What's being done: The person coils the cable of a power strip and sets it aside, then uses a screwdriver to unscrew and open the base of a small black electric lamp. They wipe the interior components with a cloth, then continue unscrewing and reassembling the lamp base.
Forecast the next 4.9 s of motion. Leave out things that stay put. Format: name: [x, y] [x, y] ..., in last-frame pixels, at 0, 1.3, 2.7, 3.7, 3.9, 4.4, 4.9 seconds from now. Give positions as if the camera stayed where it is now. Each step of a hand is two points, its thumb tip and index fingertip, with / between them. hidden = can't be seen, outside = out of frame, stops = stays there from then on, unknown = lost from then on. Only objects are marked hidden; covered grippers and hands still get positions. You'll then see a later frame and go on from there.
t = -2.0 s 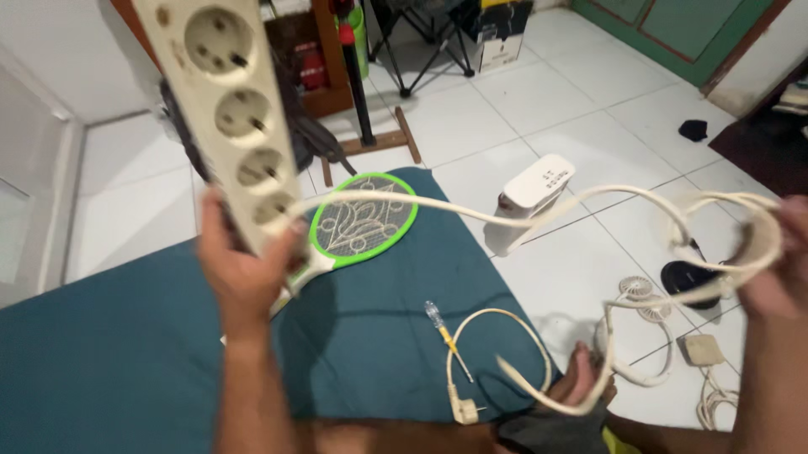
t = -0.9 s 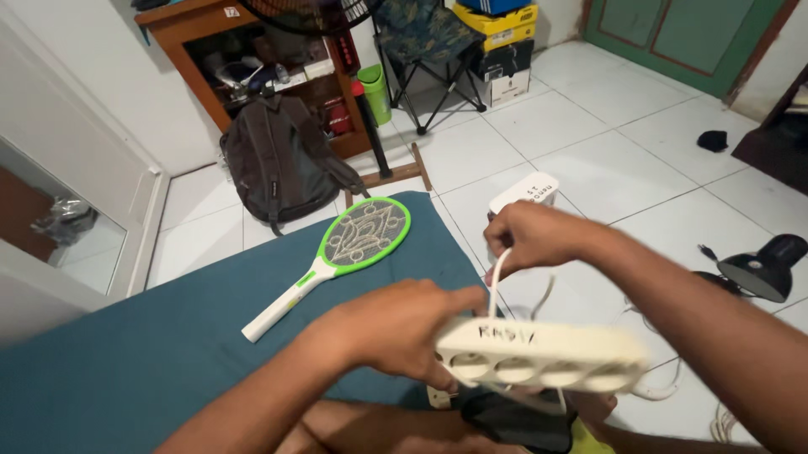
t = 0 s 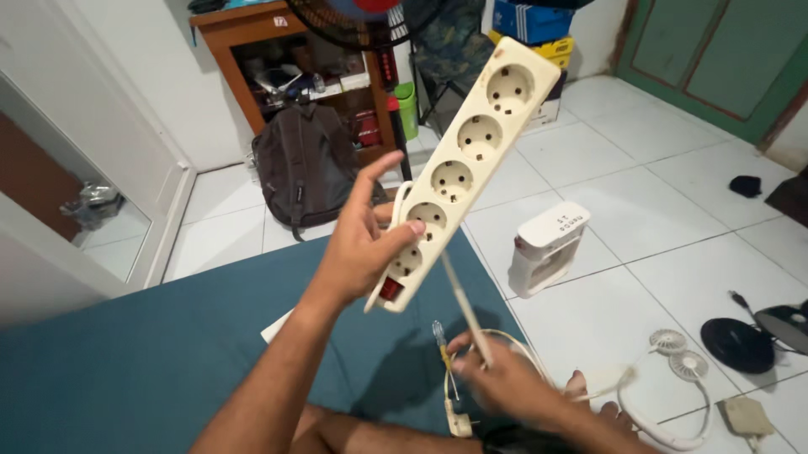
cream power strip with cable: [457, 174] [457, 234] [297, 176] [525, 227] [515, 252] [466, 191] [469, 213]
left hand: [422, 228]/[407, 168] [414, 247]/[416, 221] [288, 223]/[312, 195] [464, 264]/[465, 215] [477, 287]/[472, 216] [433, 217]/[420, 195] [439, 231]/[460, 191]
right hand: [467, 355]/[463, 351] [564, 385]/[544, 370] [584, 282]/[582, 283] [487, 309]/[487, 285] [484, 320]/[481, 301] [494, 332]/[491, 309] [473, 339]/[465, 317]

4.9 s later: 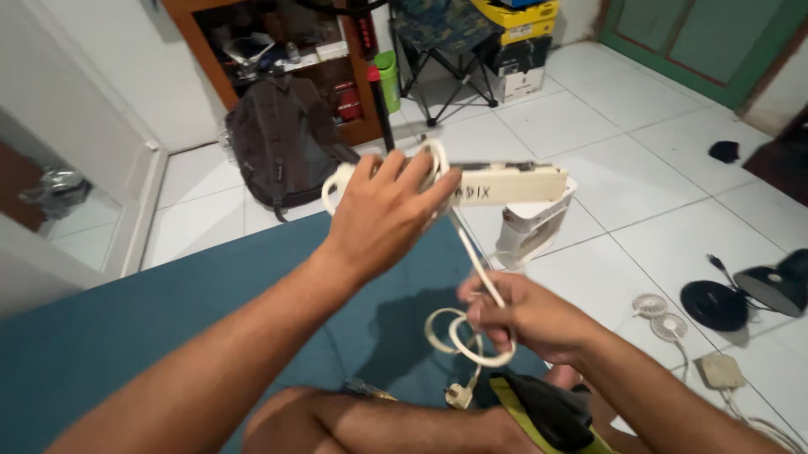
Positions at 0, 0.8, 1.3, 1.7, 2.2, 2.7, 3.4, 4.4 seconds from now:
cream power strip with cable: [461, 185] [530, 322] [481, 237] [521, 327] [380, 166] [493, 363] [418, 410] [456, 223]
left hand: [430, 205]/[451, 163] [428, 299]/[453, 235] [449, 286]/[438, 227] [418, 356]/[460, 311] [373, 217]/[347, 171] [423, 376]/[464, 315] [347, 407]/[388, 358] [436, 277]/[411, 221]
right hand: [467, 312]/[458, 290] [492, 190]/[488, 189] [501, 287]/[502, 275] [459, 310]/[450, 293] [517, 270]/[499, 266] [487, 281]/[495, 267] [437, 222]/[451, 219] [460, 261]/[448, 269]

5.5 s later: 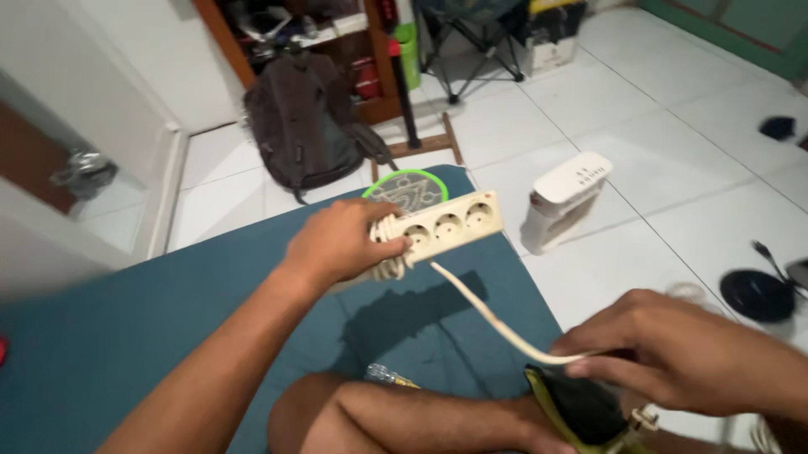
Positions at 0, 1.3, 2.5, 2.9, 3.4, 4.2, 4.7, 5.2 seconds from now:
cream power strip with cable: [423, 236] [481, 253] [529, 387] [471, 270] [508, 316] [513, 337] [499, 336] [456, 274]
left hand: [417, 261]/[407, 224] [482, 275]/[454, 236] [490, 352]/[502, 308] [452, 288]/[433, 249] [504, 324]/[482, 301] [526, 316]/[506, 308] [523, 308]/[508, 292] [469, 260]/[447, 239]
right hand: [569, 364]/[543, 355] [509, 332]/[518, 323] [521, 314]/[505, 308] [554, 353]/[528, 308] [545, 313]/[563, 293] [510, 391]/[535, 347] [523, 342]/[525, 316] [469, 232]/[472, 239]

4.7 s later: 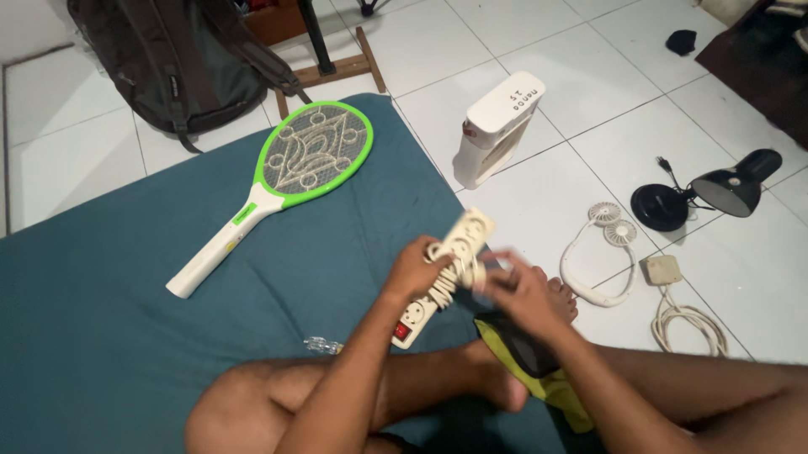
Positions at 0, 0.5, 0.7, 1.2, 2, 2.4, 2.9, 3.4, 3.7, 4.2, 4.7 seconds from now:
cream power strip with cable: [442, 277] [392, 220] [392, 224] [391, 230] [382, 229] [308, 208] [290, 245] [263, 233] stops
left hand: [464, 247]/[447, 231] [405, 203]/[379, 182] [406, 216]/[379, 194] [414, 216]/[375, 194] [386, 208]/[372, 183] [299, 196]/[287, 180] [290, 263]/[297, 210] [370, 233]/[371, 201] [447, 255]/[446, 237] [438, 262]/[437, 253] [447, 259]/[446, 252]
right hand: [466, 283]/[467, 255] [403, 173]/[407, 181] [409, 177]/[411, 187] [405, 190]/[414, 205] [386, 199]/[380, 181] [316, 241]/[319, 218] [371, 274]/[367, 256] [623, 227]/[629, 238] [649, 290]/[685, 291] [628, 274]/[658, 268] [640, 245]/[654, 248]

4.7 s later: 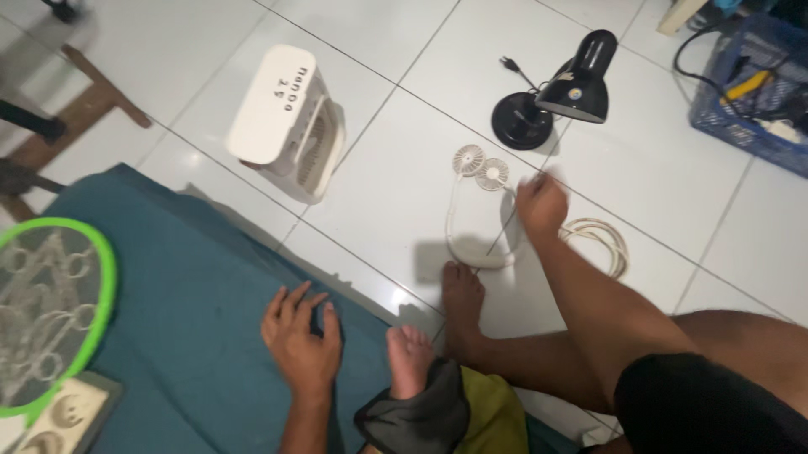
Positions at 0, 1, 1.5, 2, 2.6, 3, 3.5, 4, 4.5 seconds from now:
small black desk lamp: [555, 96] [591, 75] [504, 128] [292, 331] [318, 355] [380, 345] [343, 391] [385, 391] [391, 399]
yellow and grey cloth: [442, 414] [442, 414] [442, 414] [442, 414] [442, 414] [442, 414] [442, 414] [456, 413] [396, 437]
left hand: [327, 306]/[323, 297] [332, 310]/[327, 301] [245, 313]/[214, 269] [250, 428]/[209, 381] outside outside/[258, 446] [293, 369]/[296, 358] [365, 375]/[346, 372] [384, 380]/[356, 378]
right hand: [523, 170]/[537, 167] [595, 69]/[644, 26] [630, 96]/outside [321, 367]/[221, 328] [367, 371]/[260, 335] [425, 341]/[329, 298] [291, 412]/[259, 356] [461, 378]/[453, 353] [392, 373]/[362, 364]

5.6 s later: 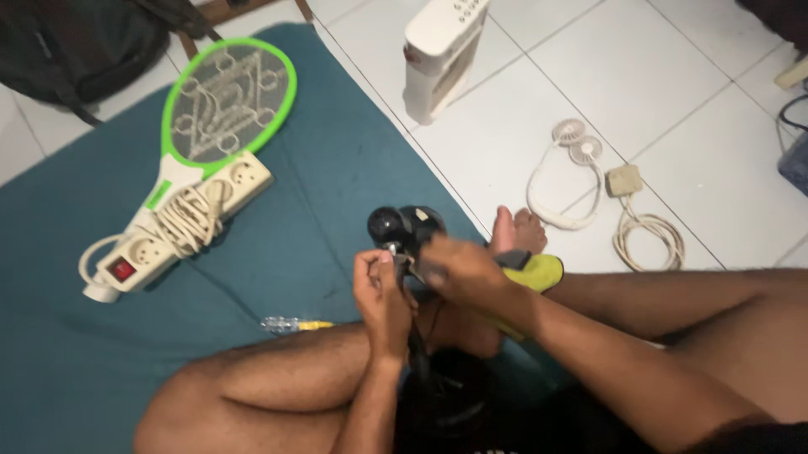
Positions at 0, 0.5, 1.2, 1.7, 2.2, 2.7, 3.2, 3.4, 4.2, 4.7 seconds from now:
small black desk lamp: [414, 296] [407, 300] [416, 296] [452, 277] [430, 291] [441, 290] [342, 206] [304, 207] [299, 141] [329, 134]
yellow and grey cloth: [520, 277] [492, 286] [480, 290] [458, 274] [426, 258] stops
left hand: [387, 253]/[394, 256] [387, 247]/[368, 220] [396, 247]/[376, 219] [432, 238]/[412, 186] [426, 229]/[409, 191] [435, 241]/[410, 183] [352, 283]/[332, 243] [269, 210]/[269, 203] [280, 155]/[248, 134] [310, 158]/[278, 127]
right hand: [421, 267]/[415, 254] [410, 245]/[393, 234] [424, 231]/[405, 217] [429, 209]/[428, 192] [392, 170]/[398, 152] [449, 343]/[445, 327] [335, 123]/[321, 152] [410, 130]/[401, 151] [265, 331]/[258, 321] [503, 191]/[503, 176]

